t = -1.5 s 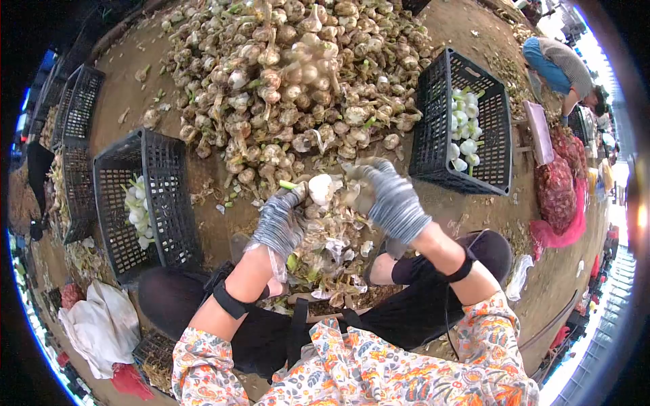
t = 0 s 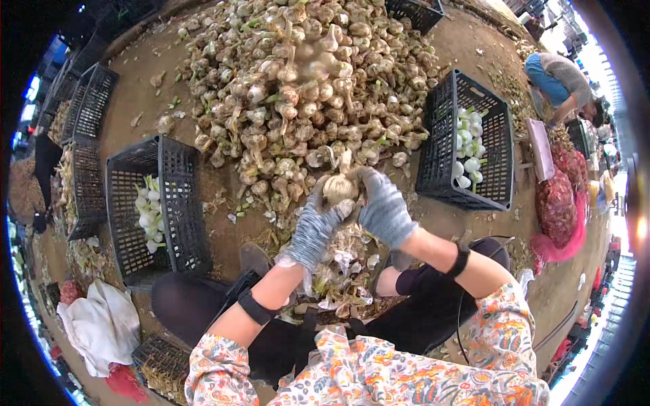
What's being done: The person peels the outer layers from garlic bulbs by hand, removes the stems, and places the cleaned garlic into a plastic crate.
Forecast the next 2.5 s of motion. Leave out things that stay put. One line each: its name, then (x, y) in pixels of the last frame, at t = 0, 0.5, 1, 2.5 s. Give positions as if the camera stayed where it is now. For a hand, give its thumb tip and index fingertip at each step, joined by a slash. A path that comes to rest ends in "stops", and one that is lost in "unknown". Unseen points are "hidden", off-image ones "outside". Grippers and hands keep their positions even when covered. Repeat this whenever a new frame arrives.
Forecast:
unpeeled garlic bulb with dry stem: (339, 188) (358, 221) (356, 205) (347, 210)
small knife: hidden (391, 211) (391, 206) (377, 214)
left hand: (345, 203)/(332, 181) (357, 233)/(361, 197) (372, 228)/(354, 177) (356, 213)/(342, 185)
right hand: (349, 195)/(360, 172) (376, 204)/(369, 202) (376, 197)/(373, 195) (364, 221)/(357, 208)

